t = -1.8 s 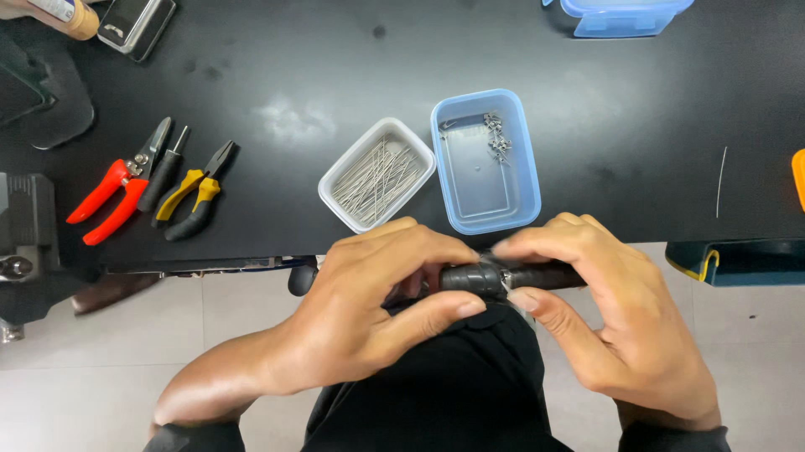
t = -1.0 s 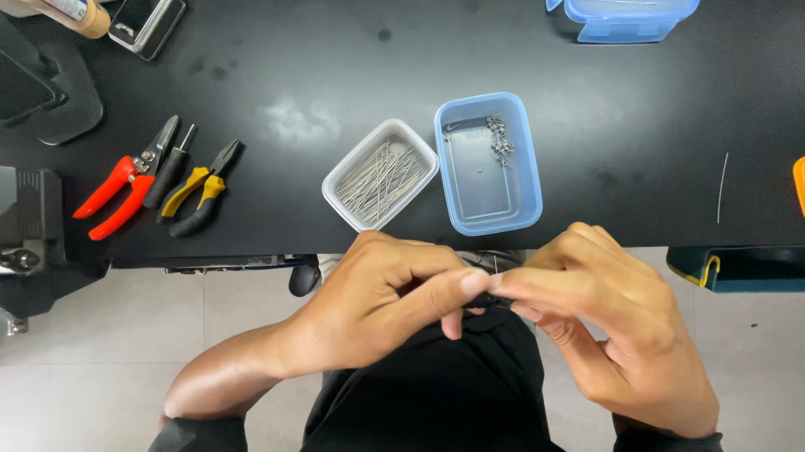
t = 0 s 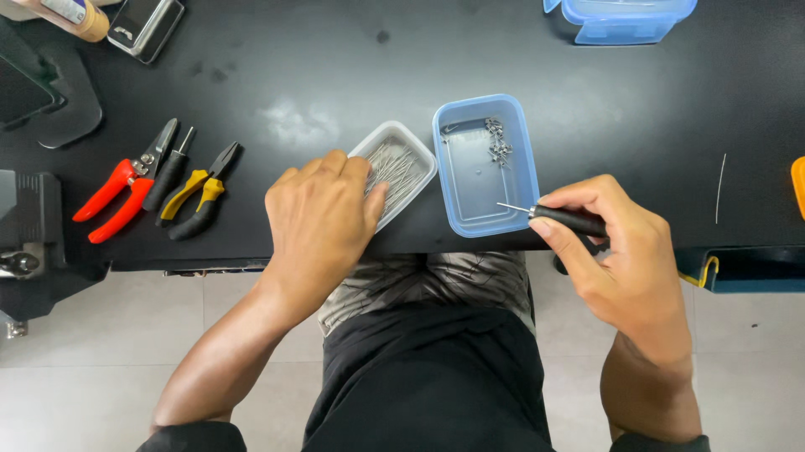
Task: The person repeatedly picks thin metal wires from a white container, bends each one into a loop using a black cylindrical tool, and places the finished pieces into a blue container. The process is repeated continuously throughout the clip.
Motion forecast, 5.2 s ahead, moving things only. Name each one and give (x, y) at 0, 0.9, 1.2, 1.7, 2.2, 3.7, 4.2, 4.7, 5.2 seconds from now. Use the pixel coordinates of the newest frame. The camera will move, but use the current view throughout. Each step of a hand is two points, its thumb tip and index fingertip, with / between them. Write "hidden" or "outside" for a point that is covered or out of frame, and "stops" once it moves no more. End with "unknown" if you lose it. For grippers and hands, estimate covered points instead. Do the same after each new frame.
black cylindrical bending tool: hidden hidden (379, 252) (404, 277) (462, 272) (468, 294) (467, 298) (465, 291) (376, 195)
black-handled tool with metal pin: (562, 218) (522, 196) (500, 217) (520, 253) (515, 270) (533, 285) (534, 292) (555, 289) (587, 209)
thin metal wire: hidden hidden hidden (481, 258) hidden (497, 306) (501, 307) hidden hidden
left hand: (384, 186)/(358, 185) (374, 170)/(368, 185) (437, 235)/(430, 248) (467, 271)/(460, 273) (474, 306)/(513, 223) (478, 299)/(494, 275) (481, 303)/(498, 276) (481, 310)/(507, 278) (388, 210)/(390, 168)
right hand: (540, 220)/(549, 210) (502, 199)/(513, 184) (477, 227)/(496, 199) (499, 264)/(510, 236) (476, 286)/(510, 253) (529, 290)/(485, 256) (534, 298)/(494, 267) (533, 302)/(531, 275) (565, 209)/(572, 196)

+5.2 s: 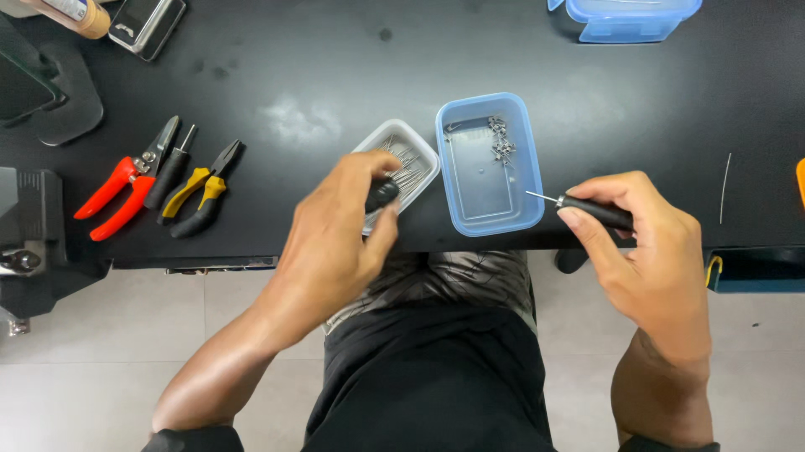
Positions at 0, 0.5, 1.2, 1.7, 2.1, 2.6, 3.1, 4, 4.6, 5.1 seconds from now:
black cylindrical bending tool: (380, 195) (366, 204) (429, 259) (471, 265) (473, 265) (468, 278) (467, 283) (469, 288) (374, 191) (369, 224)
black-handled tool with metal pin: (591, 210) (543, 207) (515, 255) (537, 268) (527, 278) (530, 279) (522, 291) (558, 289) (582, 218) (529, 205)
thin metal wire: hidden hidden hidden (509, 230) (498, 315) (491, 301) hidden hidden hidden hidden
left hand: (391, 210)/(394, 168) (386, 175)/(377, 188) (456, 280)/(470, 236) (465, 232)/(453, 294) (459, 269)/(489, 281) (477, 303)/(486, 245) (485, 319)/(481, 234) (487, 314)/(506, 272) (382, 192)/(384, 164) (404, 196)/(406, 196)
right hand: (570, 209)/(577, 197) (523, 208)/(528, 195) (474, 266)/(504, 241) (507, 262)/(529, 251) (518, 282)/(477, 248) (522, 285)/(482, 247) (529, 289)/(485, 259) (532, 304)/(536, 274) (560, 218)/(569, 206) (509, 210)/(518, 191)

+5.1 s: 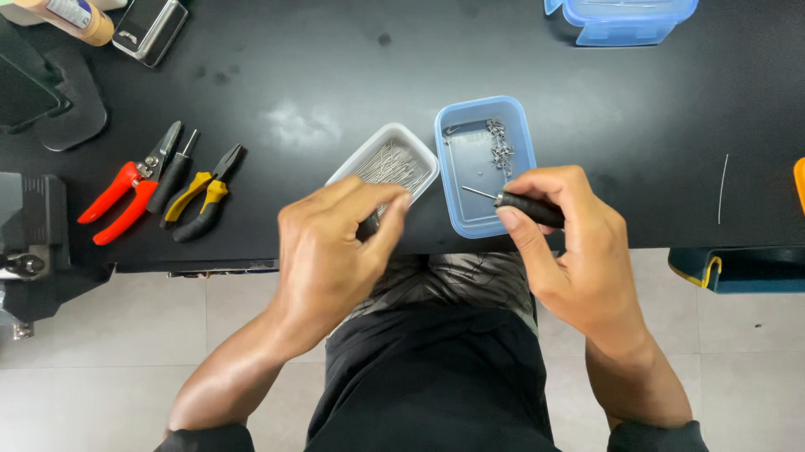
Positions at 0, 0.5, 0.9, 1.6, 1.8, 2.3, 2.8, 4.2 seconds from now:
black cylindrical bending tool: (369, 226) (401, 272) (426, 288) (482, 268) (488, 286) (475, 293) (482, 291) (468, 283)
black-handled tool with metal pin: (527, 206) (520, 230) (537, 262) (548, 275) (550, 280) (536, 281) (535, 286) (554, 284)
thin metal wire: hidden (478, 241) (489, 290) (515, 244) (527, 336) (513, 327) (509, 318) (506, 290)
left hand: (402, 197)/(405, 198) (460, 263)/(456, 271) (469, 288)/(473, 273) (486, 271)/(473, 280) (477, 299)/(495, 279) (484, 307)/(496, 276) (479, 301)/(496, 284) (480, 307)/(490, 269)
right hand: (507, 211)/(516, 193) (503, 239)/(507, 215) (495, 271)/(522, 244) (515, 274)/(535, 258) (527, 294)/(499, 219) (530, 295)/(487, 240) (530, 296)/(486, 256) (529, 301)/(527, 266)

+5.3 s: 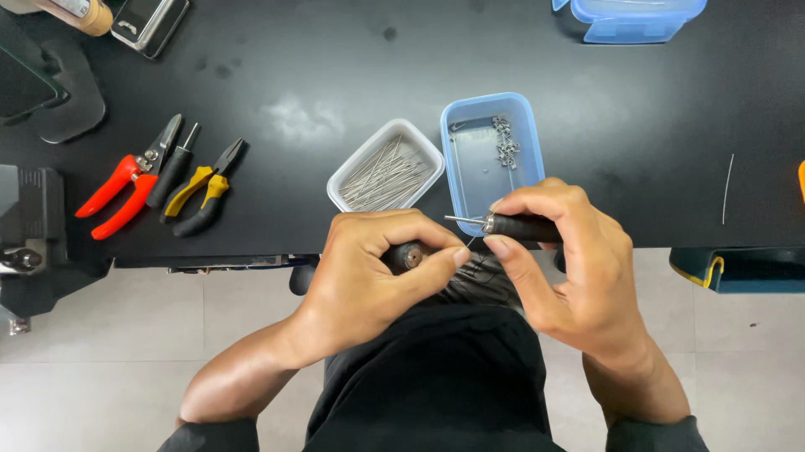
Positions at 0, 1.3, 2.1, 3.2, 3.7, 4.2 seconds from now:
black cylindrical bending tool: (402, 257) (470, 276) (492, 278) (472, 288) (379, 183) (379, 225)
black-handled tool with metal pin: (517, 226) (524, 282) (541, 281) (562, 287) (586, 213) (526, 204)
thin metal wire: (472, 241) hidden (511, 309) hidden hidden hidden
left hand: (463, 252)/(461, 260) (481, 321)/(482, 236) (486, 298)/(501, 280) (487, 308)/(511, 273) (388, 192)/(396, 155) (428, 204)/(427, 213)
right hand: (494, 237)/(510, 211) (525, 280)/(493, 254) (536, 289)/(491, 255) (546, 296)/(535, 272) (566, 213)/(572, 202) (511, 210)/(517, 189)

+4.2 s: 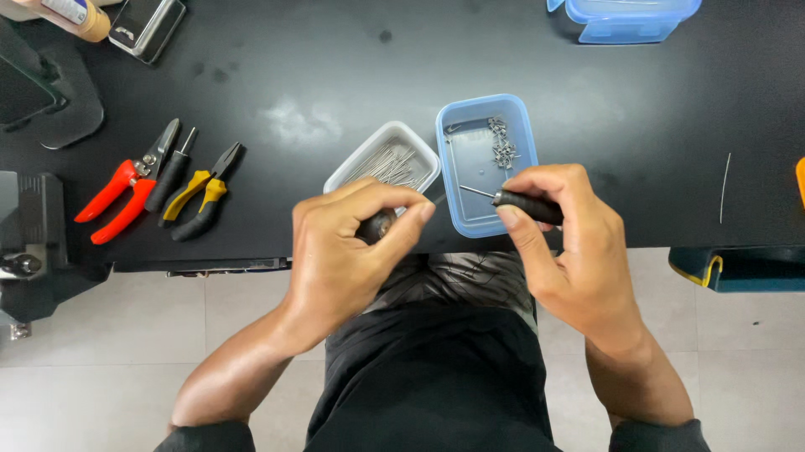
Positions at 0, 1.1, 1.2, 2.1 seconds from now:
black cylindrical bending tool: (376, 226) (479, 263) (481, 264) (492, 277)
black-handled tool with metal pin: (523, 205) (543, 266) (542, 266) (528, 283)
thin metal wire: (438, 200) (515, 225) (518, 218) (496, 308)
left hand: (425, 205)/(424, 214) (472, 232)/(464, 296) (481, 268)/(473, 263) (466, 288)/(491, 277)
right hand: (509, 210)/(515, 189) (521, 261)/(539, 253) (517, 267)/(530, 254) (523, 286)/(482, 254)

